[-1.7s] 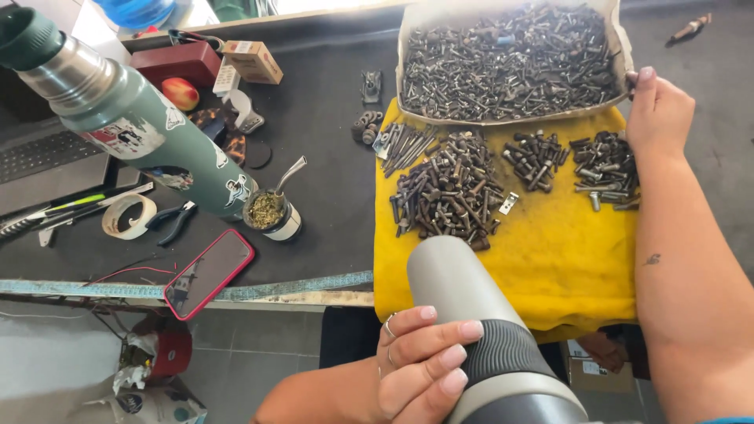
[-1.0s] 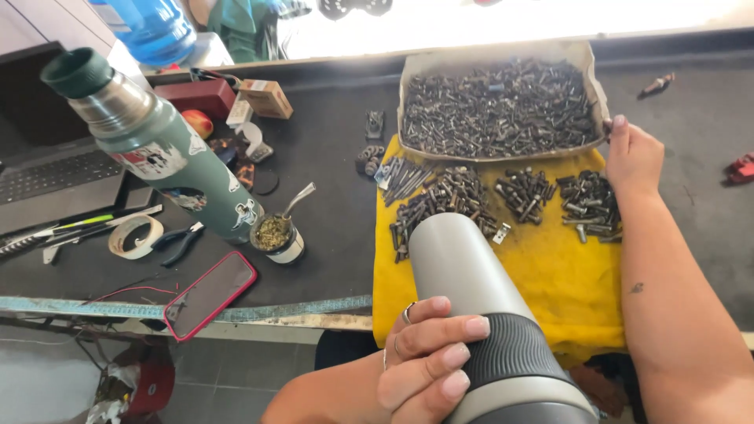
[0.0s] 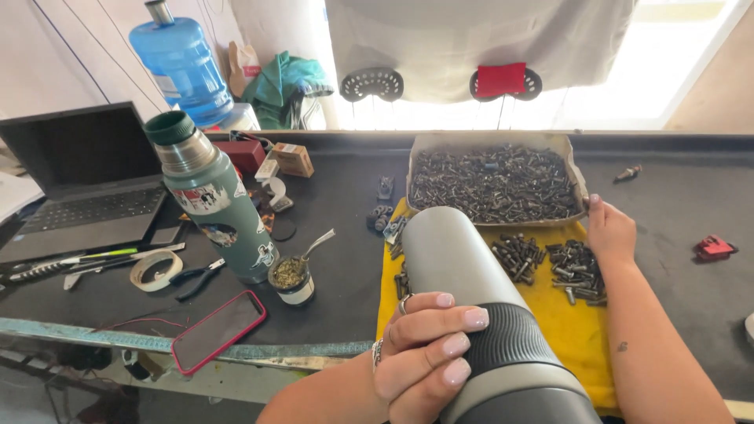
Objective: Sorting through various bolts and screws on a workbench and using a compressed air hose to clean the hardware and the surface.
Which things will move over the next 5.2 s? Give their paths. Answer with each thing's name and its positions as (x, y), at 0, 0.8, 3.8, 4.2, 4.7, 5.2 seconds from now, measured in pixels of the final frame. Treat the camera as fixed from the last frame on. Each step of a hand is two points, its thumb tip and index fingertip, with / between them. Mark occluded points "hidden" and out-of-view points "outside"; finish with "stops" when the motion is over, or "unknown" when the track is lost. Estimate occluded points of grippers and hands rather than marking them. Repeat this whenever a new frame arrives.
gray bottle with black ribbed grip: (485, 320) (526, 329) hidden hidden hidden hidden
left hand: (446, 374)/(452, 368) (488, 398)/(492, 393) unknown

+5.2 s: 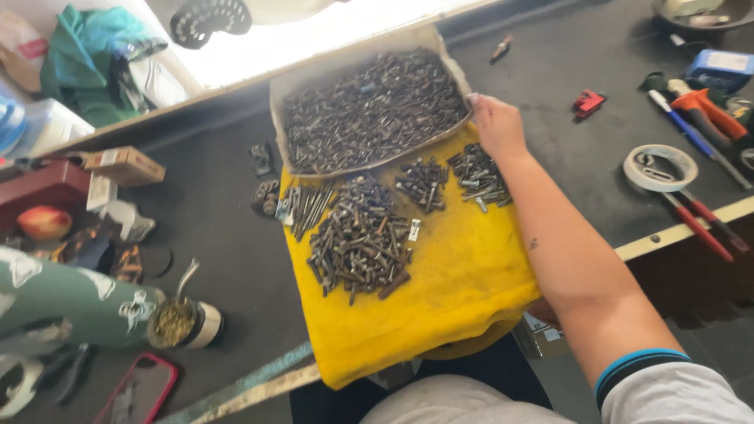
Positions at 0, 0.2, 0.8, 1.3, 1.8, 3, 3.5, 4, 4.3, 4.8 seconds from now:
right hand: (477, 92)/(470, 103) (477, 94)/(469, 99) (476, 98)/(472, 107) (475, 99)/(470, 111) (474, 98)/(469, 108) (471, 112)/(475, 100) (467, 109)/(471, 99) (468, 110)/(472, 99) (444, 109)/(449, 92) (371, 101)/(381, 83)

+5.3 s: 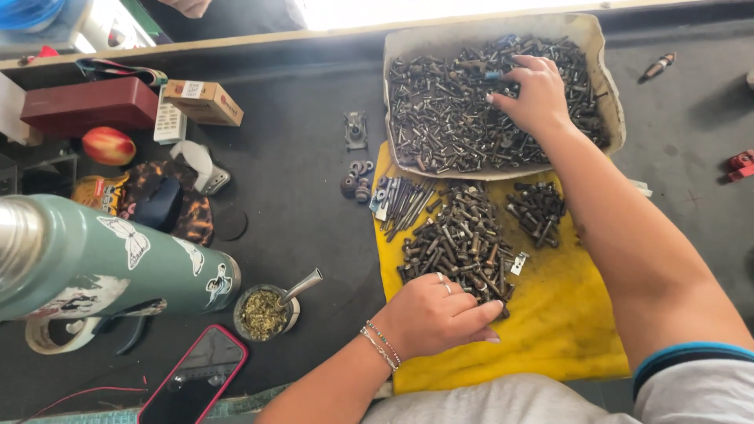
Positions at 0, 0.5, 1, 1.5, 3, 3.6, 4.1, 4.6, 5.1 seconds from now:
left hand: (498, 336)/(491, 308) (504, 346)/(497, 318) (501, 332)/(497, 309) (490, 311)/(494, 301) (471, 296)/(485, 297) (478, 297)/(492, 294) (478, 303)/(495, 295) stops
right hand: (489, 99)/(502, 82) (508, 158)/(514, 136) (613, 167)/(630, 135) (615, 174)/(618, 141) (539, 53)/(550, 51) (548, 205)/(546, 196) (618, 158)/(627, 126) (612, 155)/(618, 129) (611, 156)/(617, 129)

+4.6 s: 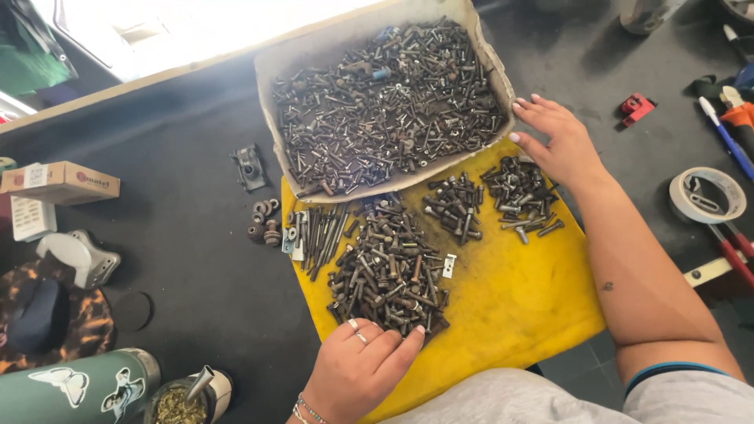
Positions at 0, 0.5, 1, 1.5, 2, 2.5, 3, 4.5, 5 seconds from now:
left hand: (409, 341)/(421, 332) (409, 342)/(421, 330) (402, 329)/(415, 320) (370, 285)/(357, 262) (379, 232)/(366, 202) (316, 108)/(303, 88) (303, 76)/(312, 80) (447, 180)/(452, 183) (440, 172)/(455, 177)

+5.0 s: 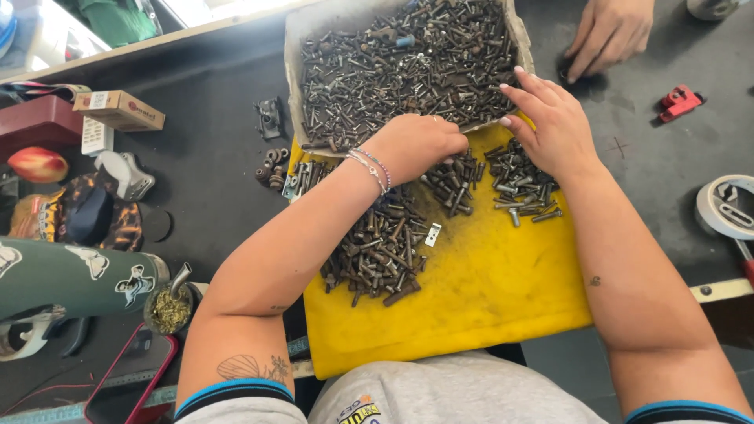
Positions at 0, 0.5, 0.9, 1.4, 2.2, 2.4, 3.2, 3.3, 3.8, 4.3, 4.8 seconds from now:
left hand: (432, 147)/(445, 153) (410, 157)/(413, 144) (409, 171)/(431, 149) (376, 199)/(386, 180) (330, 263)/(334, 248) (332, 265)/(341, 245) (328, 237)/(324, 211) (326, 236)/(320, 209) (340, 245)/(339, 222) (340, 255)/(340, 230) (341, 258)/(340, 232)
right hand: (503, 118)/(504, 87) (449, 190)/(451, 168) (457, 172)/(458, 149) (483, 141)/(487, 121) (477, 148)/(476, 128) (494, 131)/(497, 112) (506, 120)/(502, 94) (503, 120)/(499, 100) (509, 116)/(500, 110) stops

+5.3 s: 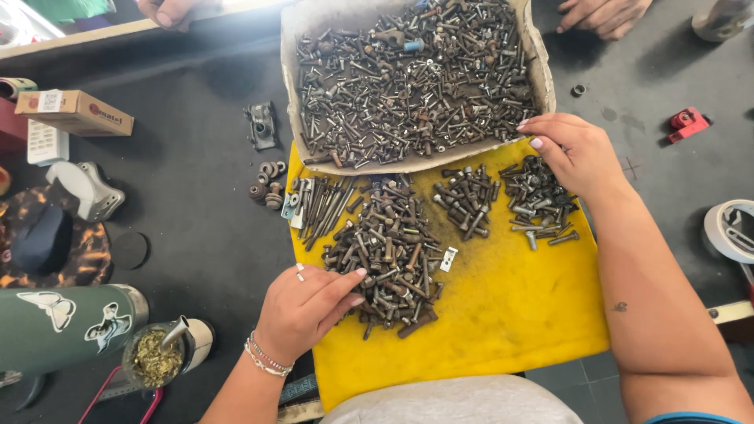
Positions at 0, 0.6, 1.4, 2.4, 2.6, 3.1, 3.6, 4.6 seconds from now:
left hand: (359, 296)/(362, 270) (364, 297)/(370, 281) (363, 297)/(369, 284) (365, 303)/(367, 291) stops

